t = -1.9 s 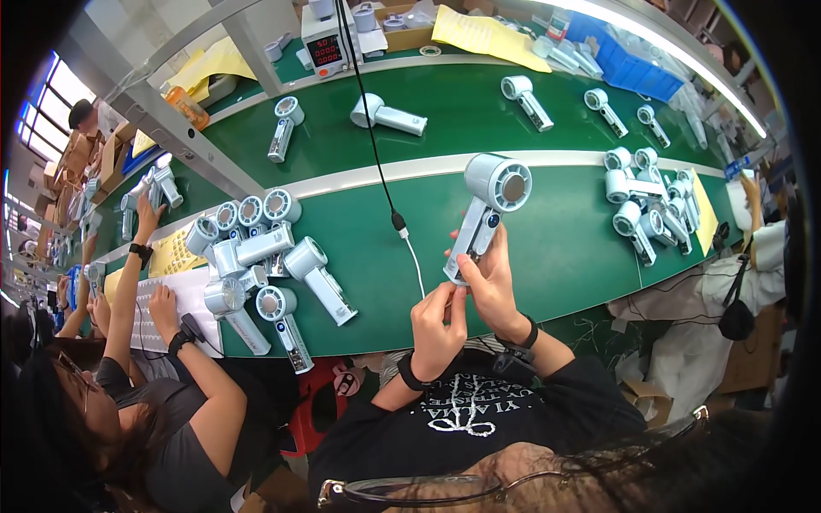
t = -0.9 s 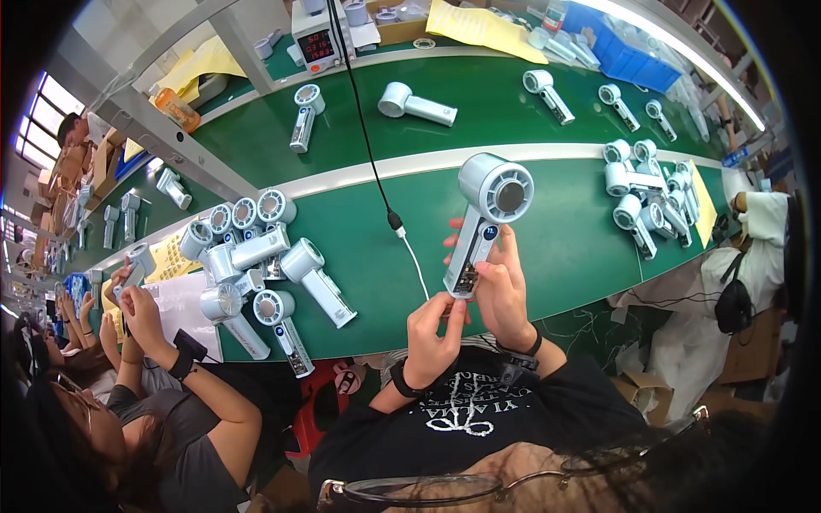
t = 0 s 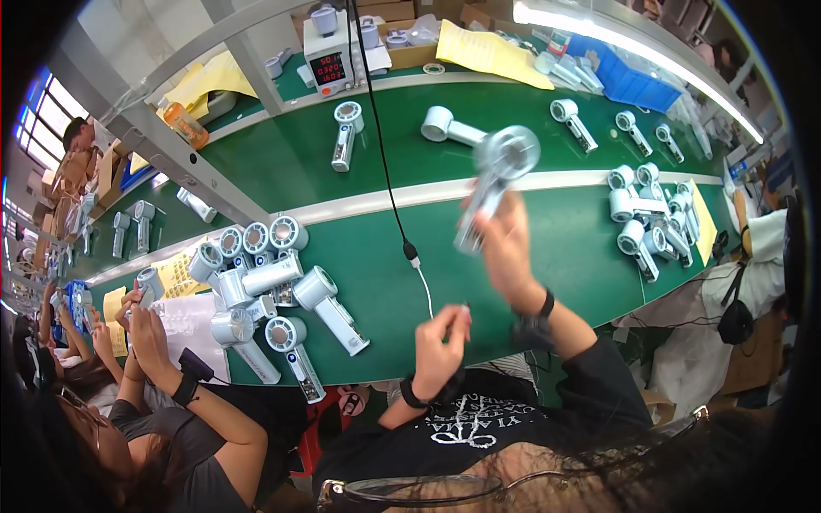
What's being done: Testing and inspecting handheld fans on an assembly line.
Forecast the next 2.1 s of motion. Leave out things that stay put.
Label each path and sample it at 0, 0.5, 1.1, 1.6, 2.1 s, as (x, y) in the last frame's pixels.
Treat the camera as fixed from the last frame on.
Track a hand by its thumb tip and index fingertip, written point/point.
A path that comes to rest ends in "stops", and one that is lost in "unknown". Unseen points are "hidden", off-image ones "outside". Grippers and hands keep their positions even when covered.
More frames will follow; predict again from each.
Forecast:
light blue handheld fan: (496, 183) (491, 136) (487, 125) (513, 115) (463, 217)
left hand: (465, 314)/(467, 321) (433, 316)/(437, 320) (436, 313)/(440, 317) (437, 312)/(441, 313) unknown
right hand: (481, 212)/(496, 174) (492, 163)/(498, 129) (458, 142)/(460, 117) (504, 127)/(517, 116) (483, 185)/(480, 149)

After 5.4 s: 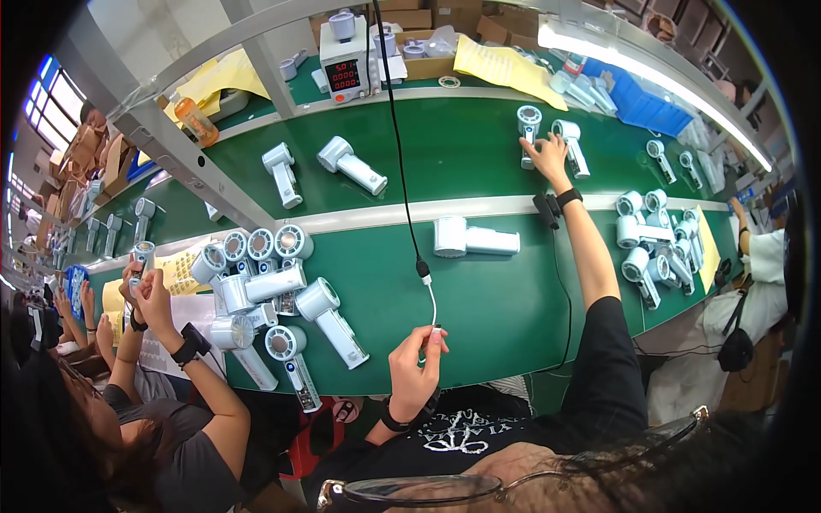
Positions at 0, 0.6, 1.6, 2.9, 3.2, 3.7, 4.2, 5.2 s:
light blue handheld fan: (529, 133) (566, 278) (535, 295) (582, 223) (546, 146) (575, 190) stops
light blue handheld fan: (350, 164) (350, 164) (350, 164) (350, 164) (350, 164) (493, 154) (562, 286) (531, 291)
white charging cable: (432, 304) (441, 306) (443, 313) (435, 310) (444, 302) (444, 302) (445, 308) (437, 323)
left hand: (434, 333)/(440, 333) (489, 332)/(494, 332) (485, 347)/(491, 351) (471, 345)/(470, 344) (467, 339)/(466, 336) (460, 335)/(461, 329) (491, 340)/(497, 337) (493, 354)/(495, 355)
right hand: (529, 145)/(544, 133) (523, 251)/(510, 214) (491, 320)/(502, 262) (553, 204)/(570, 181) (530, 147)/(547, 120) (487, 166)/(492, 137) (539, 250)/(509, 222) (509, 326)/(503, 266)

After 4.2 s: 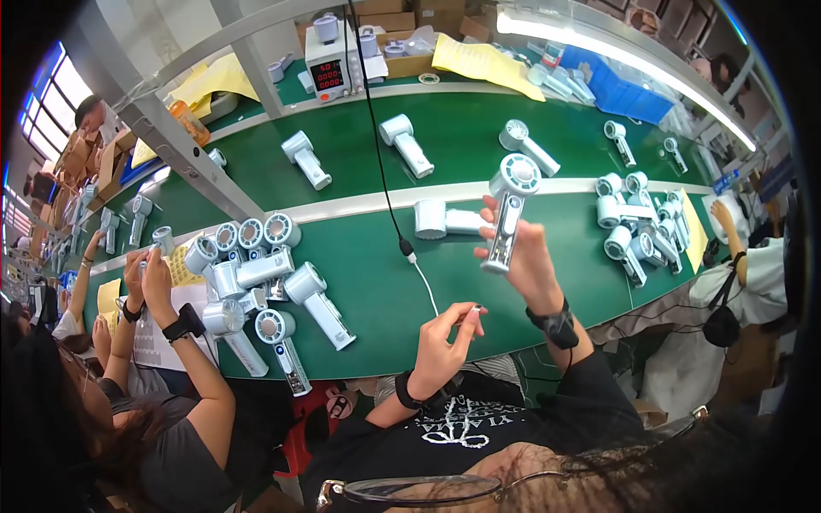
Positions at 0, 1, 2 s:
light blue handheld fan: (511, 208) (503, 252) (429, 228)
white charging cable: (427, 283) (420, 298) (410, 263)
left hand: (474, 312)/(480, 310) (477, 327)/(479, 328) (423, 307)/(435, 306)
right hand: (514, 222)/(485, 199) (489, 294)/(480, 239) (476, 159)/(475, 131)

